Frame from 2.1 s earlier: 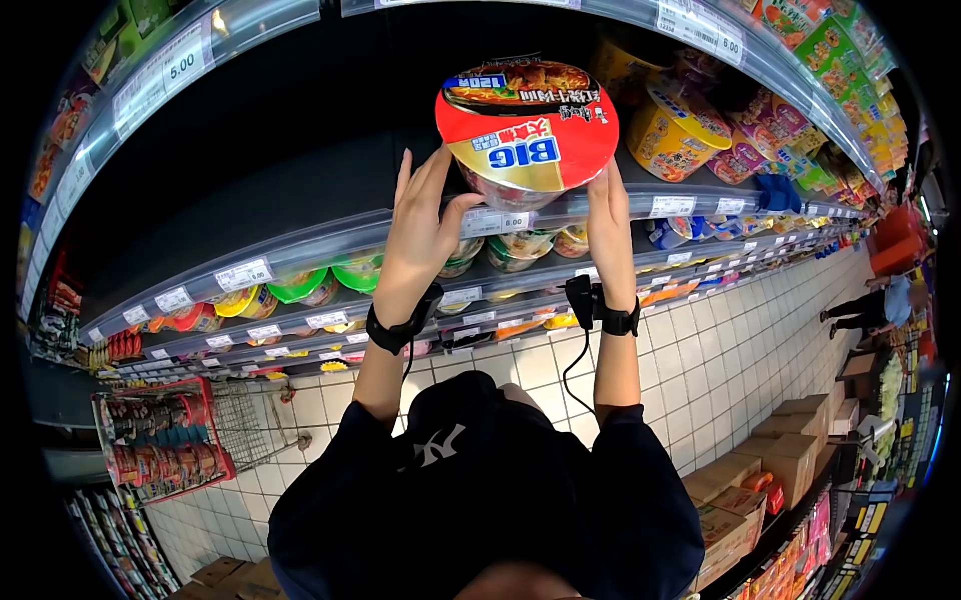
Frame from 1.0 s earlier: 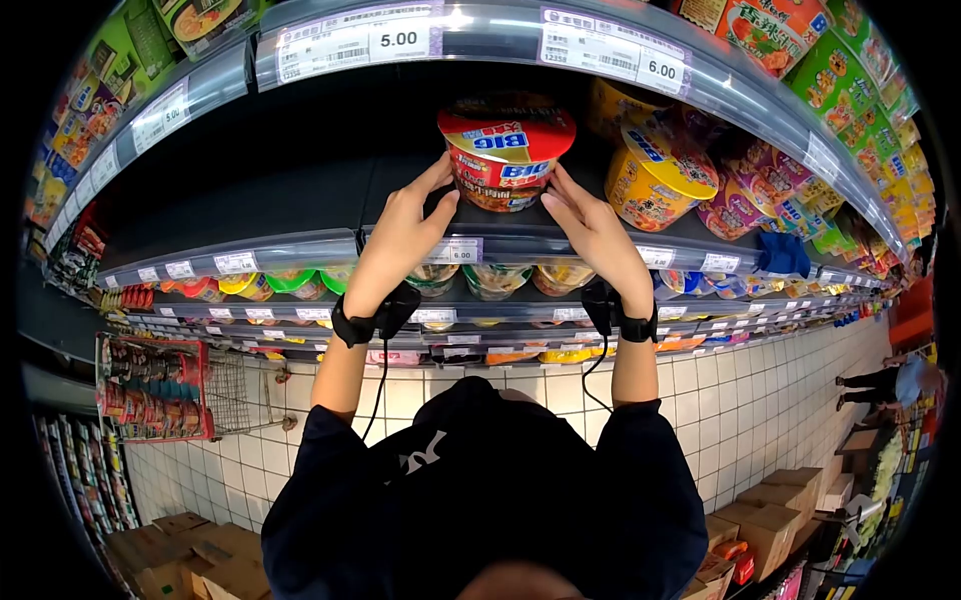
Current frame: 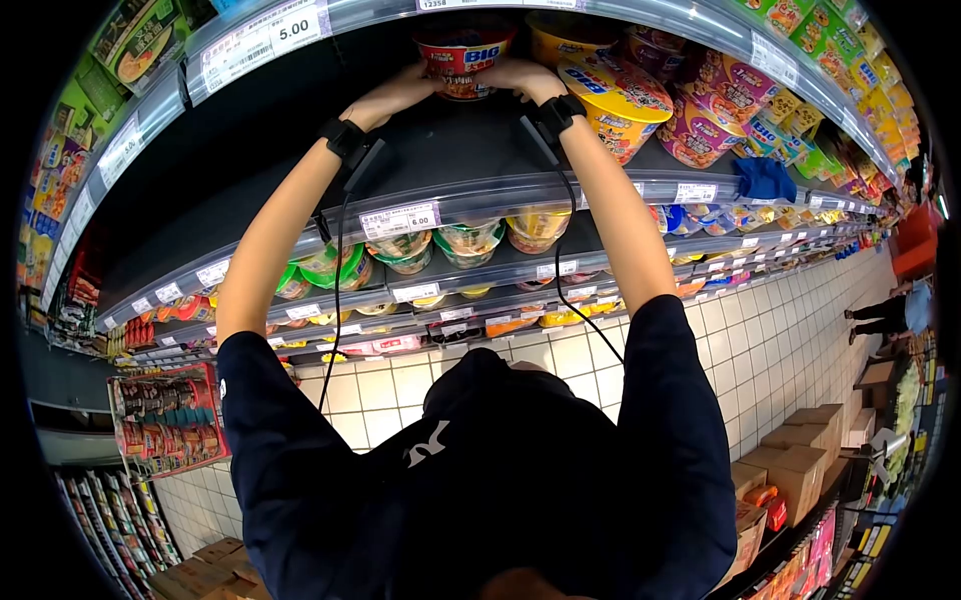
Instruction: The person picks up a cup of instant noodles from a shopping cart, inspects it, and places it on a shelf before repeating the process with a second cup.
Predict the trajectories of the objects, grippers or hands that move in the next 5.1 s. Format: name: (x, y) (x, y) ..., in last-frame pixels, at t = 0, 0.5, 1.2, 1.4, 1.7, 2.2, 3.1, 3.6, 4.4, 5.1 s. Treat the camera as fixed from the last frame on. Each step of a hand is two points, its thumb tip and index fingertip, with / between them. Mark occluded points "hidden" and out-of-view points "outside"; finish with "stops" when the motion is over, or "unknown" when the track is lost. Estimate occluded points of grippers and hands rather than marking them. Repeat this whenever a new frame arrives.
left hand: (451, 76)/(446, 55) (456, 71)/(455, 47) (435, 97)/(433, 80) (426, 151)/(434, 122) (380, 238)/(394, 203) (336, 317)/(342, 288) (329, 440)/(323, 415) (330, 511)/(320, 492) (281, 576)/(272, 564) outside/(254, 597)
right hand: (457, 78)/(481, 64) (463, 74)/(483, 33) (473, 84)/(492, 59) (480, 105)/(513, 81) (501, 150)/(518, 120) (466, 196)/(474, 171) (505, 338)/(501, 313) (457, 400)/(450, 383) (274, 470)/(269, 460) (223, 518)/(219, 510)

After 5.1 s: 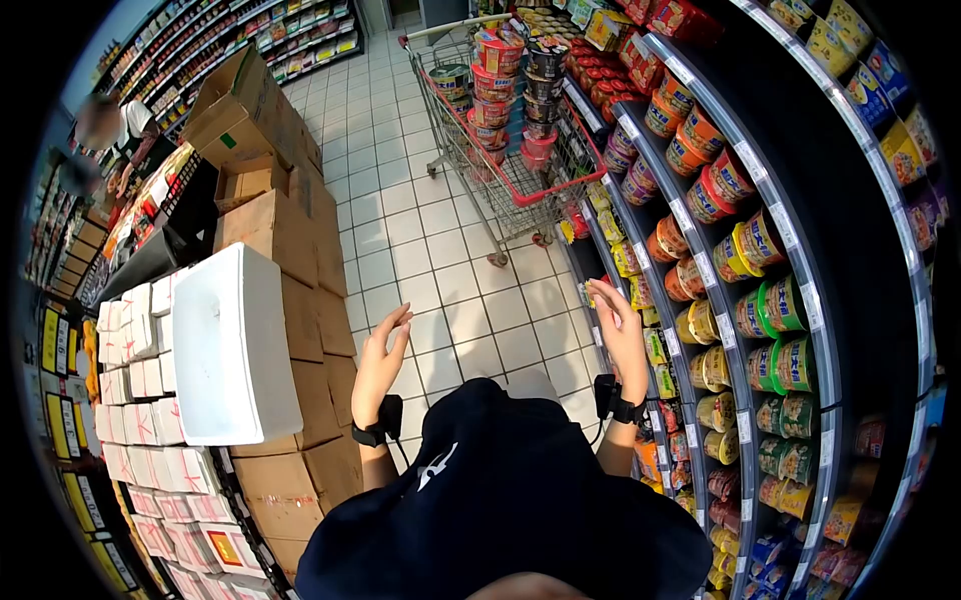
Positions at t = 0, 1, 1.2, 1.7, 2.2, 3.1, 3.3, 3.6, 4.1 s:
red BIG instant noodle cup: (499, 51) (499, 51) (499, 51) (499, 51) (501, 51) (500, 56) (498, 54) (490, 48) (498, 16)
left hand: (407, 323)/(407, 302) (434, 152)/(432, 145) (459, 128)/(457, 123) (476, 97)/(475, 87) (488, 67)/(477, 55) (487, 58)/(477, 46) (485, 54)/(479, 46) (474, 53)/(474, 49) (465, 5)/(470, 9)
right hand: (599, 296)/(595, 281) (572, 128)/(568, 123) (560, 98)/(556, 96) (532, 71)/(534, 67) (532, 46)/(530, 58) (527, 39)/(528, 53) (526, 40)/(527, 53) (518, 27)/(515, 36) (511, 6)/(521, 5)

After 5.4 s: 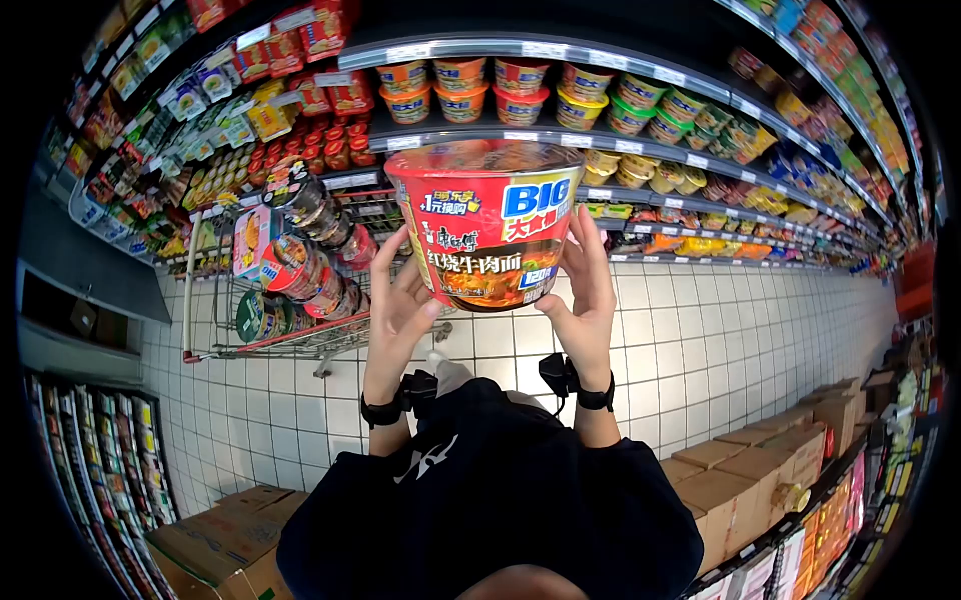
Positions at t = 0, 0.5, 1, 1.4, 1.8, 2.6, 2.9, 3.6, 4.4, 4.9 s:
red BIG instant noodle cup: (486, 222) (633, 273) (712, 216) (742, 166) (758, 172) (827, 211) (836, 222) (837, 206) (814, 134) (795, 100)
left hand: (443, 297)/(401, 225) (562, 330)/(533, 239) (667, 262)/(640, 190) (713, 189)/(687, 140) (721, 180)/(709, 155) (805, 209)/(796, 191) (817, 224)/(807, 204) (820, 204)/(814, 188) (805, 138)/(791, 122) (786, 102)/(774, 89)
right hand: (525, 301)/(582, 204) (617, 349)/(688, 287) (685, 284)/(745, 248) (724, 214)/(764, 198) (758, 211)/(778, 203) (827, 253)/(836, 235) (837, 261)/(844, 242) (836, 241)/(842, 225) (817, 159)/(818, 147) (803, 114)/(800, 104)

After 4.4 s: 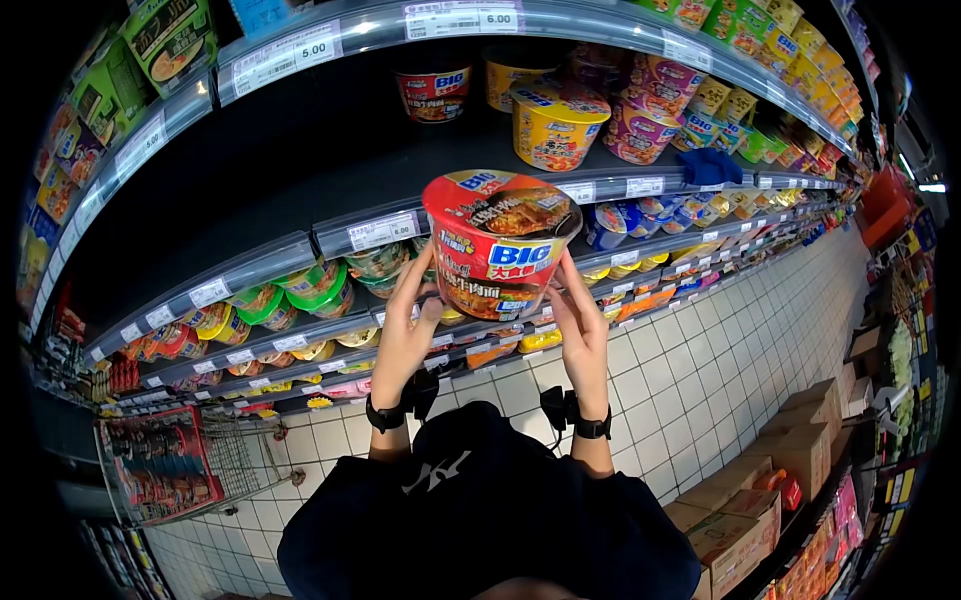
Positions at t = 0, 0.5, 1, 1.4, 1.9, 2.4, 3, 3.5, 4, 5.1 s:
red BIG instant noodle cup: (499, 244) (446, 156) (454, 136) stops
left hand: (443, 290)/(430, 237) (404, 188)/(395, 158) (422, 140)/(409, 131) (429, 142)/(403, 131) (416, 151)/(405, 137) (414, 172)/(405, 134) (414, 169)/(402, 135) (395, 246)/(393, 212) (420, 416)/(420, 391) (376, 535)/(377, 538)
right hand: (556, 294)/(566, 248) (502, 170)/(508, 136) (500, 140)/(501, 119) (490, 151)/(503, 116) (493, 155)/(501, 128) (491, 161)/(497, 129) (494, 158)/(500, 130) (546, 246)/(542, 222) (589, 366)/(587, 350) (503, 431)/(500, 412)

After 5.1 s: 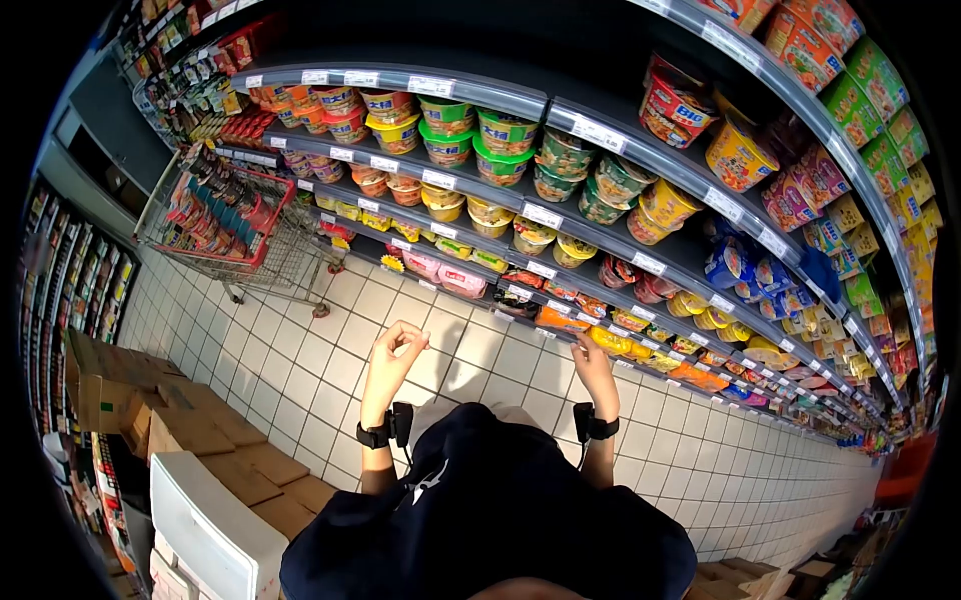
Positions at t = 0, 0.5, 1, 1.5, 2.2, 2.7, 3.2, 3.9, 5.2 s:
left hand: (426, 334)/(423, 339) (305, 352)/(303, 358) (236, 373)/(235, 374) (214, 392)/(214, 393) (178, 356)/(177, 360) (159, 292)/(159, 296) (166, 290)/(166, 293) (157, 238)/(159, 237) (168, 218)/(169, 207)
right hand: (573, 343)/(578, 329) (457, 310)/(462, 298) (349, 293)/(353, 280) (308, 296)/(314, 286) (241, 261)/(246, 253) (221, 227)/(227, 221) (232, 218)/(239, 213) (191, 213)/(201, 196) (177, 214)/(187, 189)

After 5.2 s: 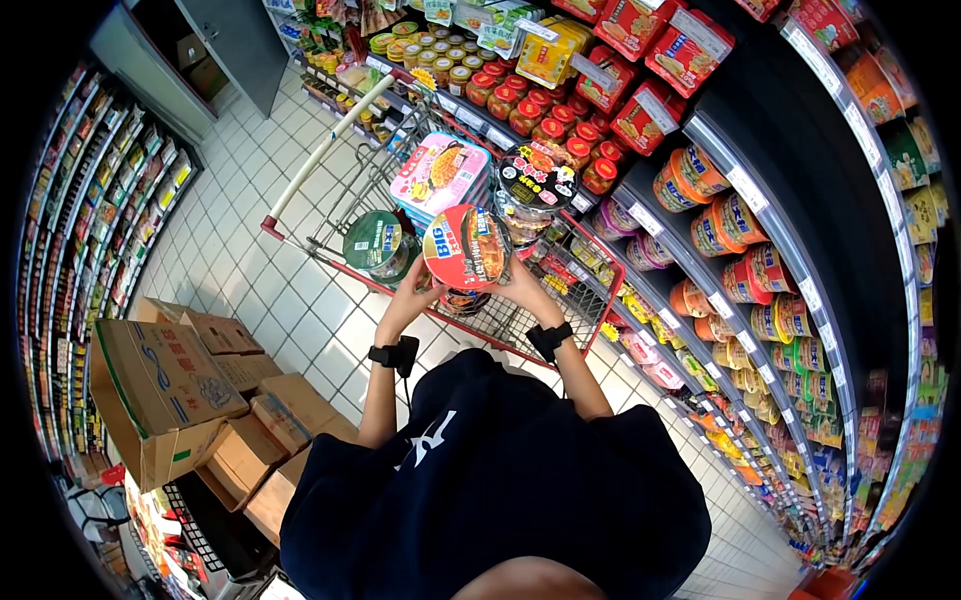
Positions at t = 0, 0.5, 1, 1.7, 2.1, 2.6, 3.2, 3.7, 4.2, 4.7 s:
red BIG instant noodle cup: (467, 249) (496, 248) (614, 274) (734, 376) (754, 431) (753, 494) (759, 519) (779, 529) (807, 518) (812, 518)
left hand: (447, 285)/(433, 245) (472, 299)/(454, 246) (573, 317)/(568, 256) (713, 400)/(722, 347) (743, 447)/(752, 402) (752, 499)/(765, 469) (759, 523)/(777, 492) (785, 526)/(795, 501) (815, 512)/(823, 492) (820, 512)/(828, 494)
right hand: (478, 287)/(496, 233) (510, 303)/(534, 243) (641, 338)/(668, 288) (736, 435)/(768, 401) (750, 479)/(778, 454) (745, 530)/(766, 516) (750, 548)/(764, 538) (771, 553)/(779, 550) (800, 538)/(805, 537) (806, 537)/(809, 538)

